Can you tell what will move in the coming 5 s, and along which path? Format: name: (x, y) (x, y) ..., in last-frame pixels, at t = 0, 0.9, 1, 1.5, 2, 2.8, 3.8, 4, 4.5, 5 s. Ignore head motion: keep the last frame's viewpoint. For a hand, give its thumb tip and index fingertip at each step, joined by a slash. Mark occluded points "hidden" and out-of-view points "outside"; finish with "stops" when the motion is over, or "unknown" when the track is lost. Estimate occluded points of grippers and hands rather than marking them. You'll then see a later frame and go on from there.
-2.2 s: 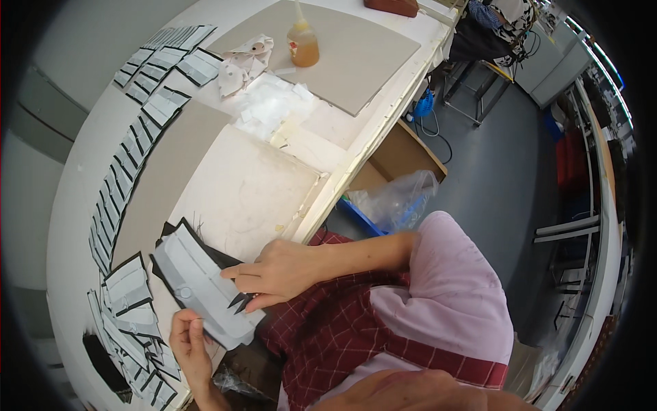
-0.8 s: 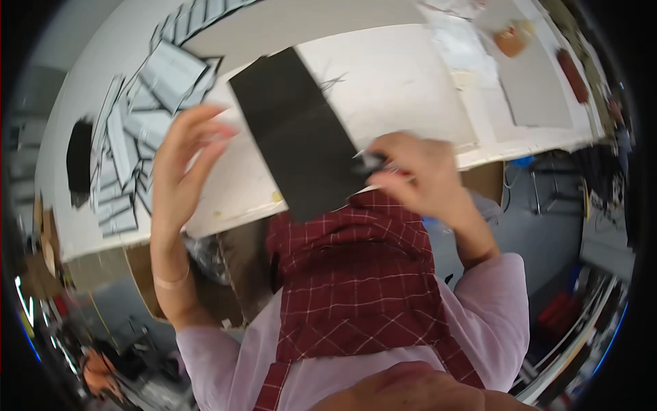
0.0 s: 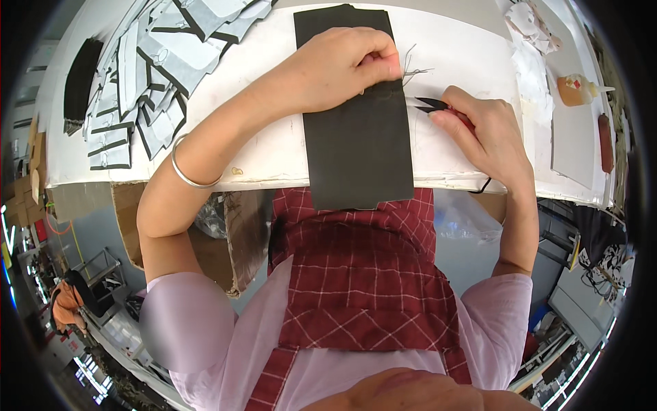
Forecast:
red-handled thread snips: (443, 109) (421, 92) (421, 93) (430, 214) (368, 220) (442, 106) (357, 198) (342, 184) (344, 182) (338, 185)
black fabric panel with white backing: (357, 123) (355, 127) (354, 126) (356, 105) (348, 96) (350, 89) (340, 125) (340, 124) (336, 125) (333, 120)
left hand: (397, 78)/(386, 72) (395, 72)/(378, 75) (398, 65)/(378, 74) (381, 146)/(369, 150) (399, 155)/(350, 163) (373, 114)/(361, 143) (288, 118)/(292, 103) (295, 109)/(295, 99) (274, 103)/(271, 96) (292, 114)/(292, 111)
right hand: (433, 116)/(451, 114) (409, 99)/(428, 97) (412, 99)/(428, 97) (400, 209)/(408, 195) (373, 209)/(381, 206) (402, 118)/(432, 126) (365, 181)/(382, 174) (355, 170)/(365, 163) stops

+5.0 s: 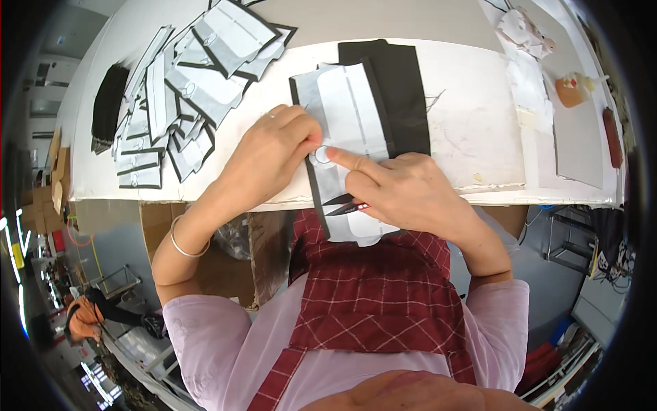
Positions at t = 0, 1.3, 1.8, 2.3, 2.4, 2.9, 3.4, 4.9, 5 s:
red-handled thread snips: (351, 204) (358, 204) (358, 204) (360, 204) (360, 203) (364, 203) (367, 204) (425, 70) (456, 91)
left hand: (309, 142)/(308, 140) (312, 138)/(308, 134) (313, 135)/(306, 130) (263, 132)/(258, 124) (286, 145)/(282, 128) (301, 143)/(297, 133) (306, 138)/(302, 128) (210, 231)/(213, 220) (193, 205)/(188, 190)
right hand: (368, 189)/(374, 185) (369, 191)/(377, 186) (371, 190)/(380, 187) (370, 192)/(379, 186) (370, 192)/(378, 186) (373, 194)/(381, 187) (374, 200)/(382, 187) (403, 90)/(432, 87) (431, 113)/(458, 104)

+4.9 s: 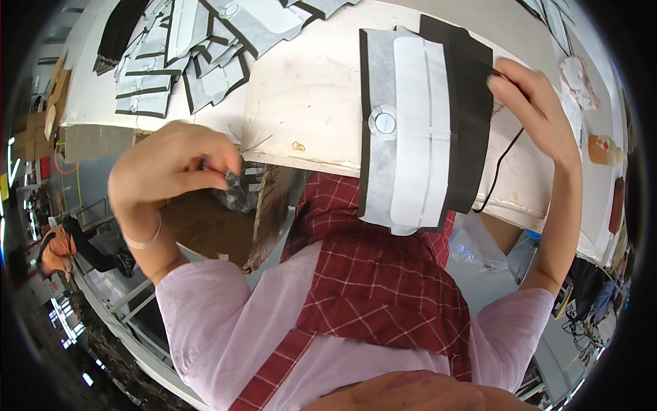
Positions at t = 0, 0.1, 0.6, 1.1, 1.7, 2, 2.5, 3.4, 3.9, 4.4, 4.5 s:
red-handled thread snips: (505, 79) (523, 111) (465, 215) (467, 223) (515, 175) (506, 166) (507, 157) (496, 230) (576, 249) (478, 199) (468, 185)
black fabric panel with white backing: (409, 128) (409, 128) (412, 132) (371, 88) (392, 99) stops
black fabric panel with white backing: (469, 118) (469, 118) (474, 125) (455, 133) (448, 140) (448, 141) (451, 140) (452, 139) (555, 143) (483, 146) (480, 142)
left hand: (219, 177)/(225, 165) (204, 142)/(204, 123) (391, 81)/(376, 21) (339, 21)/outside (489, 139)/(487, 129) (488, 139)/(483, 127) (493, 138)/(484, 127) (502, 124)/(490, 117) (372, 103)/(372, 92) (215, 149)/(207, 141) (308, 112)/(302, 102)
right hand: (481, 89)/(503, 96) (496, 120)/(519, 122) (442, 215)/(482, 213) (456, 219)/(487, 222) (505, 177)/(516, 177) (501, 169)/(511, 177) (498, 157)/(508, 163) (473, 225)/(491, 213) (567, 197)/(580, 192) (466, 193)/(478, 185) (467, 175)/(481, 176)

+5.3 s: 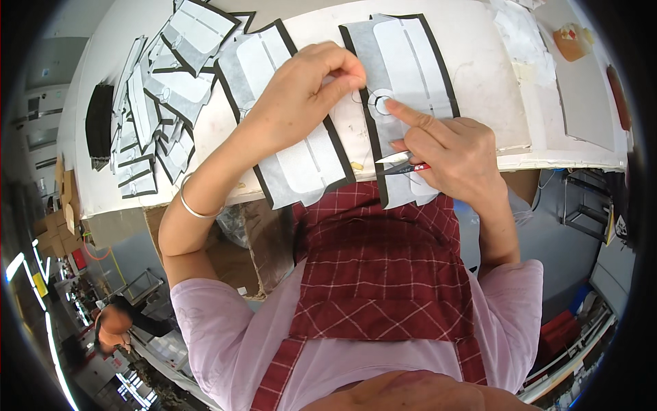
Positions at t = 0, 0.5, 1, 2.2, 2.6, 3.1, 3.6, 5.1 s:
red-handled thread snips: (404, 164) (404, 165) (404, 165) (406, 166) (405, 167) (430, 78) (404, 62) (595, 125)
left hand: (360, 90)/(359, 81) (368, 90)/(367, 83) (374, 92)/(370, 82) (373, 90)/(363, 80) (332, 105)/(330, 79) (354, 93)/(350, 81) (357, 85)/(353, 78) (355, 153)/(370, 146)
right hand: (404, 144)/(427, 150) (399, 150)/(416, 147) (399, 150)/(415, 146) (400, 151)/(418, 150) (401, 149)/(436, 158) (418, 98)/(439, 77) (394, 79)/(425, 69) (593, 131)/(597, 120)

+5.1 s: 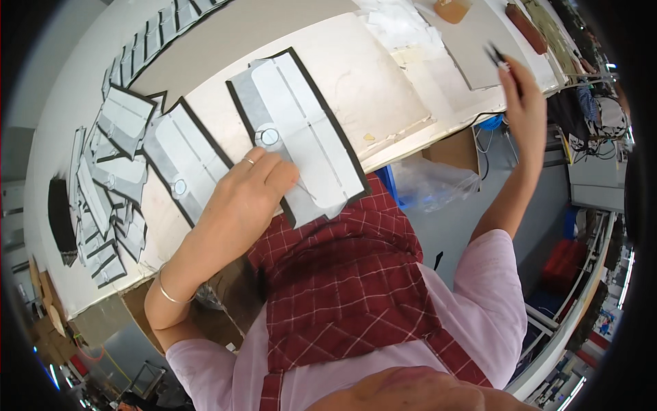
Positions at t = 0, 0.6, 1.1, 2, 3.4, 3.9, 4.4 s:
red-handled thread snips: (503, 64) (437, 68) stops
black fabric panel with white backing: (188, 159) (188, 159) (222, 149) (199, 193) (223, 192) (223, 192) (216, 196)
black fabric panel with white backing: (298, 136) (298, 136) (332, 84) (314, 115) (309, 125) stops
black fabric panel with white backing: (125, 118) (125, 118) (125, 118) (125, 118) (184, 60) (325, 54) (332, 55)
left hand: (276, 191)/(285, 180) (154, 308)/(152, 314) (284, 218)/(239, 168) (244, 213)/(191, 184) (117, 145)/(107, 138) (128, 109)/(122, 88) (233, 218)/(213, 153)
right hand: (503, 70)/(504, 58) (357, 179)/(339, 123) (422, 84)/(379, 76) (355, 155)/(340, 122) outside (347, 21)/(336, 15) (358, 23)/(347, 17)

